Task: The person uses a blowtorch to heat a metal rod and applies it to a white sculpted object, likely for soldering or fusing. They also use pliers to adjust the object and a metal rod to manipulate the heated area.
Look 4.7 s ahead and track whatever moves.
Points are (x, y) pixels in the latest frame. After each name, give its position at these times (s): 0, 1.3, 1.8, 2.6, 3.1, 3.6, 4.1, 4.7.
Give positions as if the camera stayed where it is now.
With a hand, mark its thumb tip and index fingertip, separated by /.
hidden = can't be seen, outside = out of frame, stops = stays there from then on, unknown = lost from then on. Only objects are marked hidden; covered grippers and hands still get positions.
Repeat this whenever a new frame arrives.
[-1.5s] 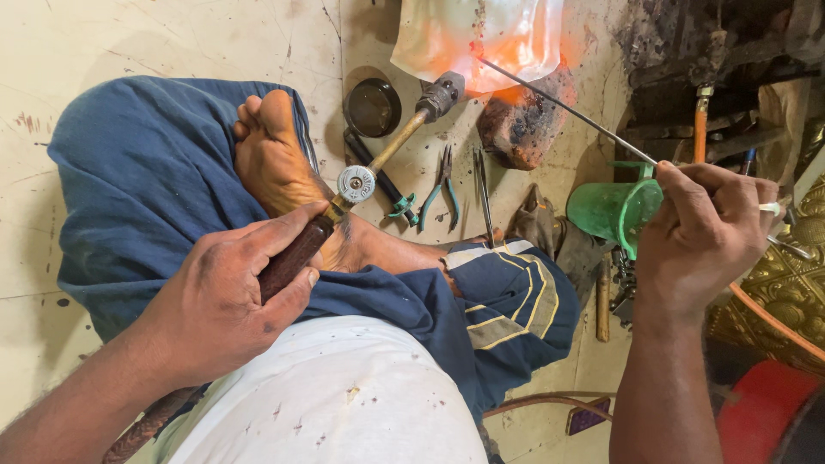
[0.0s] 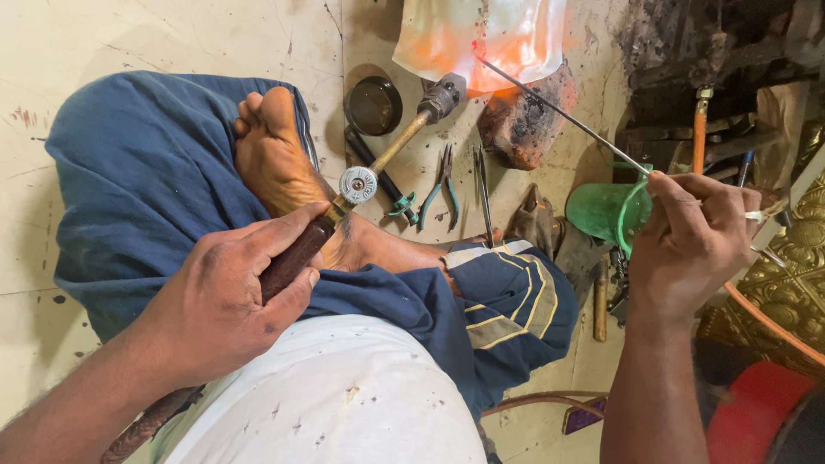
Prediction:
brass blowtorch with brown handle: (346, 201) (345, 203) (348, 202) (344, 203) (344, 203) (347, 213) (346, 215) (308, 216)
long thin metal rod: (625, 156) (626, 154) (627, 163) (626, 172) (626, 179) (626, 180) (625, 182) (623, 175)
left hand: (313, 276)/(324, 196) (312, 278)/(323, 199) (314, 277)/(321, 202) (315, 276)/(321, 202) (312, 278)/(316, 207) (316, 284)/(324, 208) (319, 285)/(326, 211) (278, 298)/(288, 213)
right hand: (663, 190)/(653, 188) (668, 196)/(655, 184) (668, 205)/(653, 189) (667, 210)/(655, 200) (666, 211)/(655, 207) (665, 212)/(656, 205) (669, 210)/(652, 208) (660, 201)/(652, 203)

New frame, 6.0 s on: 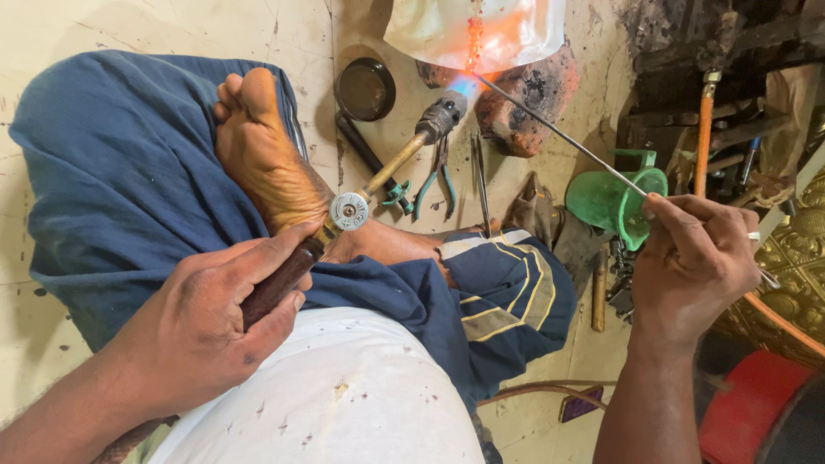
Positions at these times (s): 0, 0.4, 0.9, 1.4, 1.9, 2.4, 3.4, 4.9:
brass blowtorch with brown handle: (335, 226) (302, 217) (225, 164) (237, 162) (238, 162) (239, 160) (322, 232) (219, 37)
long thin metal rod: (621, 179) (623, 180) (621, 183) (617, 188) (608, 196) (579, 212) (519, 190) (535, 173)
left hand: (294, 307)/(311, 213) (272, 299)/(282, 212) (206, 269)/(211, 204) (216, 268)/(220, 191) (217, 266)/(225, 194) (216, 263)/(225, 189) (275, 312)/(302, 216) (210, 157)/(190, 89)
right hand: (665, 204)/(650, 202) (659, 203)/(651, 205) (653, 210)/(645, 210) (650, 220)/(637, 214) (642, 228)/(626, 222) (611, 244)/(602, 249) (491, 246)/(505, 231) (177, 78)/(230, 34)

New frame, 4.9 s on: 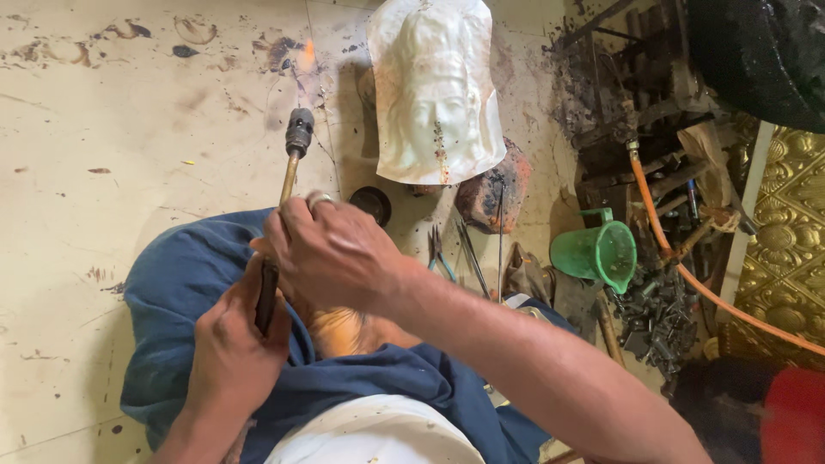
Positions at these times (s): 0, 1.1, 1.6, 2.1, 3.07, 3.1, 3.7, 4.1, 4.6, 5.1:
brass blowtorch with brown handle: (281, 219) (204, 223) (205, 220) (210, 211) (218, 215) (219, 214) (228, 212) stops
long thin metal rod: (500, 251) (520, 275) (526, 222) (524, 210) stops
teal-handled pliers: (437, 254) (437, 254) (437, 254) (437, 254) (440, 262) (442, 261) (438, 221) (437, 206) (439, 201) (465, 240)
white sculpted metal face: (434, 88) (434, 88) (434, 88) (434, 88) (434, 88) (434, 88) (434, 88) (446, 94) (447, 91) (468, 104)
long metal tweezers: (470, 254) (470, 254) (470, 254) (498, 283) (538, 242) stops
left hand: (280, 294)/(263, 253) (214, 288)/(210, 259) (219, 280)/(222, 271) (218, 276)/(216, 254) (223, 278)/(227, 262) (223, 279)/(227, 261) (233, 277)/(239, 266) (231, 280)/(235, 252) (231, 278)/(234, 246) (234, 278)/(241, 268)
right hand: (262, 251)/(289, 217) (514, 328)/(517, 331) (525, 259)/(537, 245) (488, 285)/(489, 289) (428, 262)/(431, 271) (432, 258)/(430, 270) (421, 233)/(425, 239) (421, 217)/(431, 221) (421, 221)/(418, 219) (444, 263)/(442, 246)

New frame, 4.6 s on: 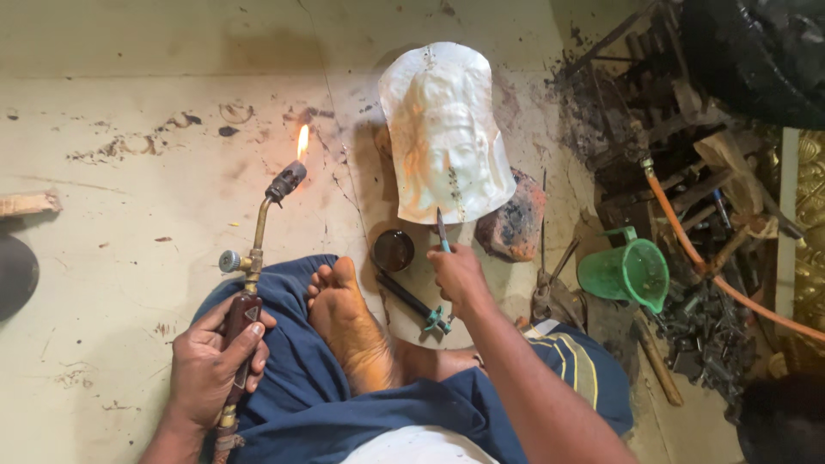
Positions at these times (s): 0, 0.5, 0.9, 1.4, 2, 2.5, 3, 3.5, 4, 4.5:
brass blowtorch with brown handle: (253, 267) (256, 268) (253, 268) (252, 267) (254, 261) (249, 257) (248, 258) (225, 270) (217, 329) (246, 331)
teal-handled pliers: (443, 237) (474, 271) (557, 282) (557, 270) (551, 263) (545, 257) (567, 288) (569, 313) (589, 315) (570, 312)
white sculpted metal face: (445, 134) (467, 143) (485, 178) (477, 187) (474, 181) (472, 176) (474, 183) stops
left hand: (259, 327)/(261, 298) (262, 326)/(269, 316) (259, 326)/(263, 312) (258, 324)/(257, 303) (260, 320)/(265, 312) (251, 317)/(256, 303) (254, 315)/(259, 294) (225, 336)/(225, 309) (307, 336)/(283, 326) (331, 304)/(294, 293)
right hand: (433, 256)/(431, 254) (462, 294)/(460, 278) (557, 303)/(542, 283) (559, 288)/(555, 271) (543, 275)/(546, 273) (542, 271)/(547, 271) (565, 297)/(560, 304) (569, 323)/(576, 319) (566, 309)/(572, 293) (551, 321)/(563, 316)

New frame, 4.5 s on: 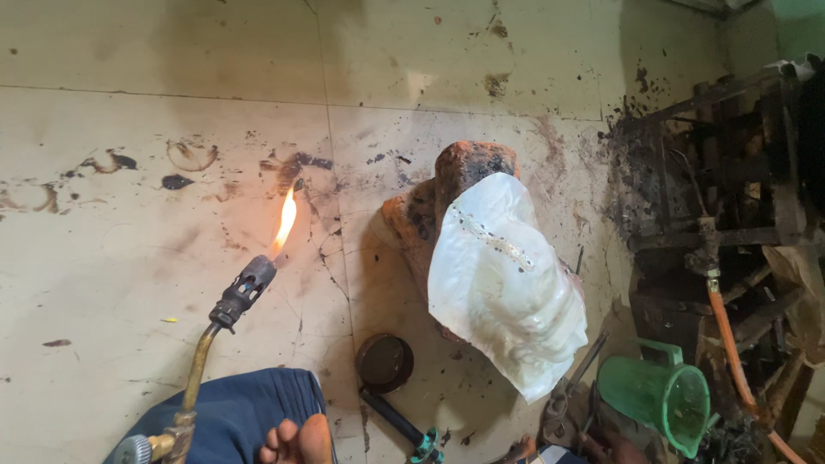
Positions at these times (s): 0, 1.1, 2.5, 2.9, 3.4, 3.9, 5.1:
brass blowtorch with brown handle: (182, 432) (80, 424) (214, 398) (221, 393) (212, 395) (193, 380) outside
teal-handled pliers: (589, 423) hidden (530, 219) (528, 215) (559, 243) (476, 393) outside
left hand: (301, 382)/(253, 378) (140, 452)/(126, 430) outside/(208, 445) outside/(226, 447) outside/(203, 439) outside/(181, 428) outside
right hand: (564, 422)/(576, 412) (580, 444)/(588, 446) (536, 273)/(546, 243) (513, 248)/(550, 239) (561, 306)/(588, 281) (466, 422)/(480, 410) outside

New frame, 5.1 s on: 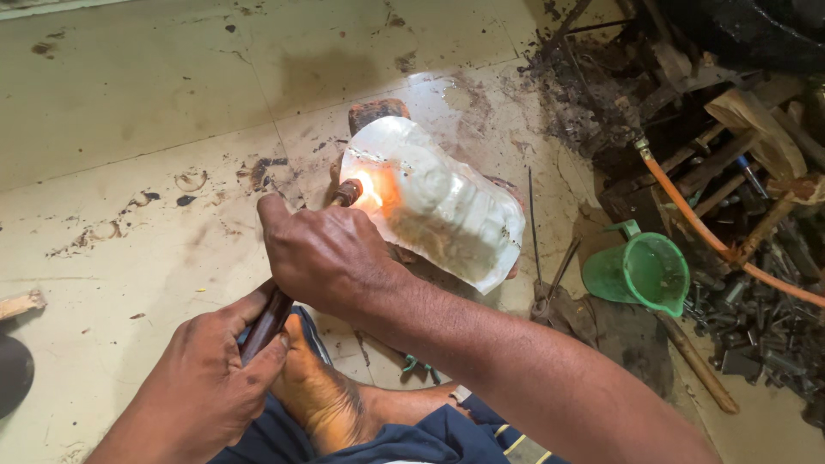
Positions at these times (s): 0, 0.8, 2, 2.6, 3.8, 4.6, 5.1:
brass blowtorch with brown handle: (299, 264) (303, 262) (302, 266) (303, 273) stops
left hand: (289, 339)/(294, 314) (282, 342)/(284, 303) (278, 352)/(280, 300) (281, 355)/(276, 305) (280, 373)/(282, 319) (283, 366)/(281, 315) (285, 365)/(279, 318)
right hand: (286, 235)/(292, 227) (287, 240)/(292, 228) (278, 252)/(284, 239) (279, 260)/(288, 246) (281, 290)/(293, 273) (282, 274)/(291, 257) (280, 278)/(284, 257)

